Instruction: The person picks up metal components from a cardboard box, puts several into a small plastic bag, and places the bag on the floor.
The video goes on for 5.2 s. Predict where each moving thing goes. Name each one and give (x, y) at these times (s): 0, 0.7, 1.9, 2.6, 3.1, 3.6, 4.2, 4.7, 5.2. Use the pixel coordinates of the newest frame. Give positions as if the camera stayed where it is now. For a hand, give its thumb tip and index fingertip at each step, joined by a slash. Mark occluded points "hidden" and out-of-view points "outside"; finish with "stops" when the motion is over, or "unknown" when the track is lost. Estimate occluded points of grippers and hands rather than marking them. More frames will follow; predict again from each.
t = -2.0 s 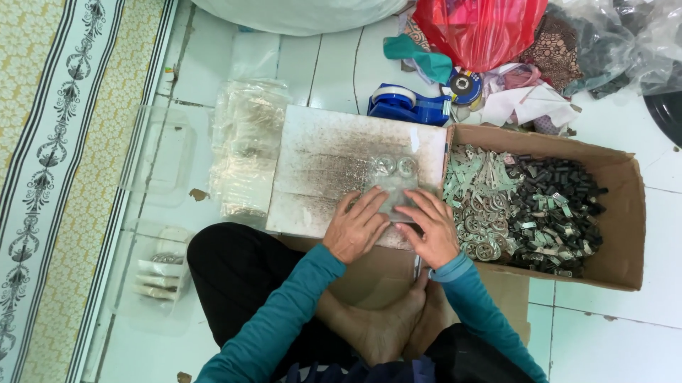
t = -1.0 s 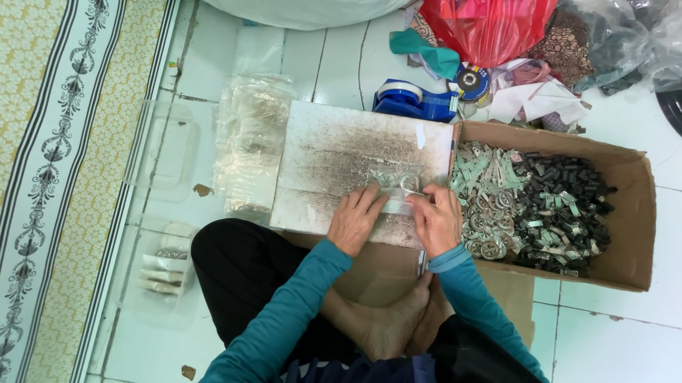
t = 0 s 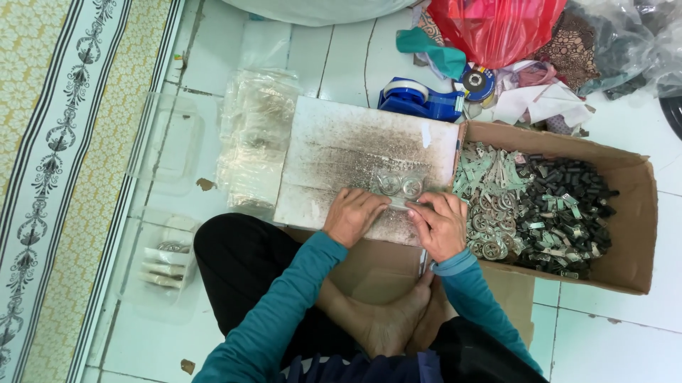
small clear plastic bag of metal rings: (397, 190) (397, 193) (403, 184) (405, 182) (405, 183) (405, 185) (389, 187) (385, 184) (389, 188)
piece of clear tape: hidden hidden hidden (458, 98) (466, 92) (473, 96) (400, 183) (390, 181) hidden
left hand: (386, 204)/(384, 202) (383, 211)/(383, 204) (380, 188)/(395, 192) (380, 188)/(392, 192) (379, 189)/(393, 193) (380, 189)/(393, 192) (377, 191)/(387, 195) (375, 192)/(386, 195) (383, 194)/(381, 191)
right hand: (411, 213)/(409, 207) (412, 208)/(412, 200) (454, 126)/(454, 117) (453, 95)/(454, 96) (472, 99)/(476, 87) (478, 104)/(480, 95) (409, 194)/(395, 172) (401, 193)/(386, 170) (396, 199)/(401, 187)

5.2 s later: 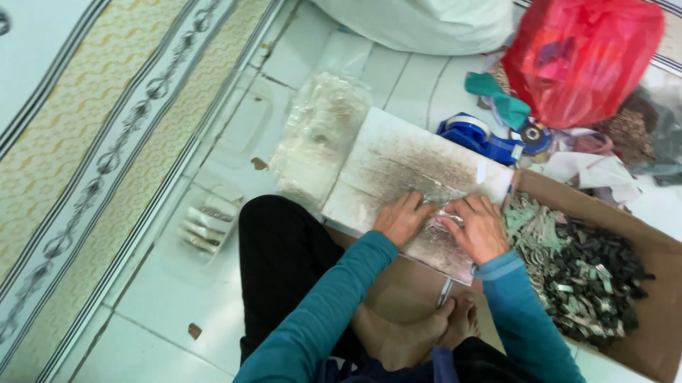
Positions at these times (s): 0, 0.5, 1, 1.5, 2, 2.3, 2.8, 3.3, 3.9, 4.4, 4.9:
small clear plastic bag of metal rings: (438, 210) (327, 185) (205, 207) (220, 210) (221, 221) (221, 221) hidden hidden hidden hidden hidden
left hand: (432, 214)/(430, 210) (329, 200)/(331, 173) (195, 199)/(200, 193) (212, 207)/(213, 196) (433, 180)/(445, 170) (508, 241)/(512, 243) (495, 270)/(499, 265) (519, 256)/(527, 244) (512, 253)/(522, 248) (517, 253)/(536, 248) (509, 254)/(527, 247)
right hand: (442, 222)/(449, 212) (348, 184)/(346, 175) (212, 201)/(218, 199) (227, 213)/(225, 207) (495, 171)/(495, 163) (560, 261)/(560, 254) (531, 268)/(544, 258) (514, 264)/(524, 257) (532, 269)/(537, 266) (507, 270)/(509, 262) (501, 269)/(513, 266)

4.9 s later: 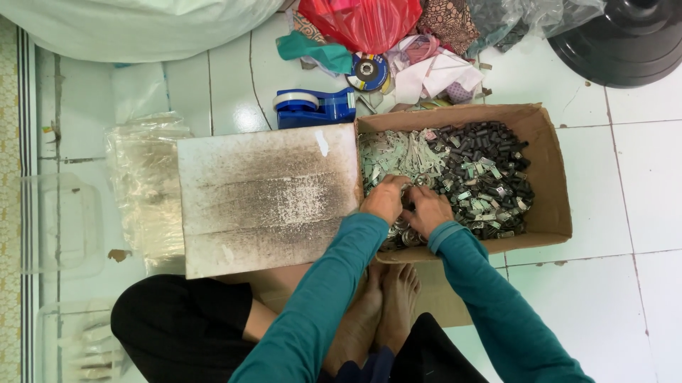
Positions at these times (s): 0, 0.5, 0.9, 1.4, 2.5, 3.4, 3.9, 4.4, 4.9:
round silver metal wheel piece: hidden hidden (404, 191) (328, 181) (289, 178) (289, 178) (289, 189) (290, 185) (291, 183)
round silver metal wheel piece: hidden hidden hidden hidden hidden (403, 168) (366, 163) (306, 172) (316, 172)
left hand: (396, 197)/(408, 181) (392, 204)/(392, 193) (394, 198)/(401, 177) (313, 190)/(323, 176) (325, 215)/(326, 187) (287, 212)/(286, 212) (260, 225)/(285, 207) (277, 213)/(286, 194) (281, 193)/(281, 183)
right hand: (401, 211)/(411, 201) (406, 210)/(407, 189) (406, 193)/(404, 182) (332, 185)/(330, 176) (392, 186)/(399, 175) (411, 172)/(401, 160) (369, 161)/(366, 145) (304, 167)/(304, 159) (322, 166)/(318, 161)

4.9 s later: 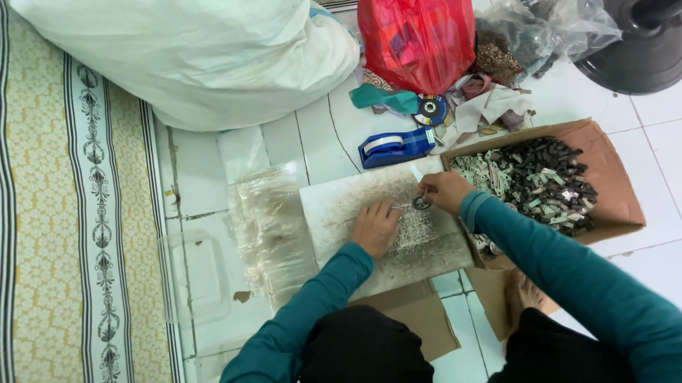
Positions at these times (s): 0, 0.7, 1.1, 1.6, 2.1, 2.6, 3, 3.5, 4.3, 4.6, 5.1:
silver metal ring: hidden hidden hidden hidden hidden (464, 196) (438, 196) (408, 196) stops
pair of round silver metal pieces: hidden hidden hidden hidden hidden hidden hidden hidden (467, 210) (418, 213) (407, 214)
left hand: (396, 224)/(398, 215) (402, 221)/(403, 201) (400, 214)/(404, 190) (463, 211)/(469, 203) (474, 223)/(472, 222) (465, 204)/(464, 207) (420, 203)/(421, 193) (481, 224)/(479, 229) (467, 205)/(466, 194) (423, 207)/(420, 197) (425, 201)/(431, 197)
right hand: (425, 196)/(420, 192) (414, 201)/(412, 197) (409, 190)/(405, 185) (481, 185)/(476, 184) (479, 228)/(480, 220) (469, 207)/(468, 199) (455, 186)/(450, 181) (477, 241)/(478, 228) (481, 197)/(479, 192) (431, 200)/(427, 194) (440, 189)/(435, 184)

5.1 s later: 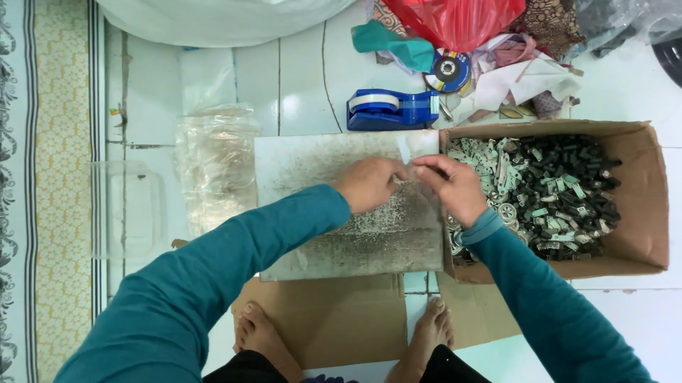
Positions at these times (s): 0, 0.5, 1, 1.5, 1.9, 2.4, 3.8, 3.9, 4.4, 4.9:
round silver metal wheel piece: hidden hidden (482, 197) (395, 185) (375, 186) (375, 186) (375, 186) (375, 186) (375, 186) hidden
left hand: (395, 182)/(404, 179) (470, 218)/(465, 223) (476, 202)/(491, 188) (387, 189)/(396, 175) (456, 210)/(466, 214) (461, 213)/(458, 215) (469, 216)/(460, 216) (458, 217)/(451, 221) (462, 216)/(459, 215) (427, 188)/(436, 173)
right hand: (418, 171)/(415, 164) (473, 223)/(477, 213) (481, 207)/(485, 190) (411, 192)/(407, 181) (470, 196)/(472, 186) (460, 220)/(460, 208) (455, 212)/(459, 203) (457, 210)/(460, 201) (463, 206)/(464, 197) (421, 200)/(422, 182)

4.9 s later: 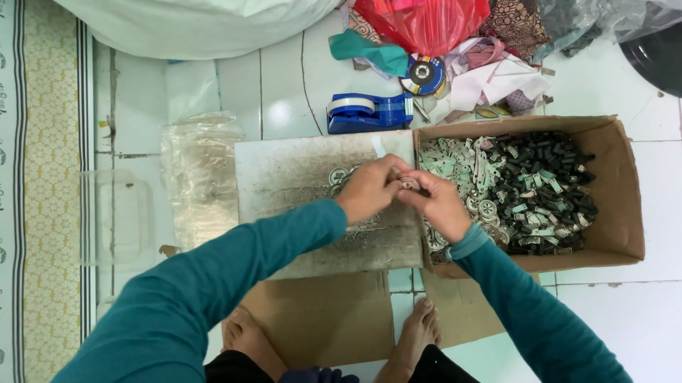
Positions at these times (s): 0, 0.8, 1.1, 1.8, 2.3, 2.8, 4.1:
brownish round metal piece: (409, 185) (361, 188) (361, 188) hidden hidden hidden hidden
round silver metal wheel piece: hidden hidden (452, 210) (364, 194) (354, 197) (345, 201) hidden
left hand: (401, 185)/(409, 170) (448, 214)/(441, 220) (445, 201)/(438, 203) (350, 196)/(368, 181) (419, 196)/(439, 190) (442, 205)/(435, 210) (391, 172)/(399, 166)
right hand: (396, 197)/(396, 179) (446, 223)/(451, 201) (453, 210)/(452, 208) (371, 199)/(363, 190) (467, 180)/(466, 169) (454, 205)/(462, 199) (434, 174)/(428, 166)

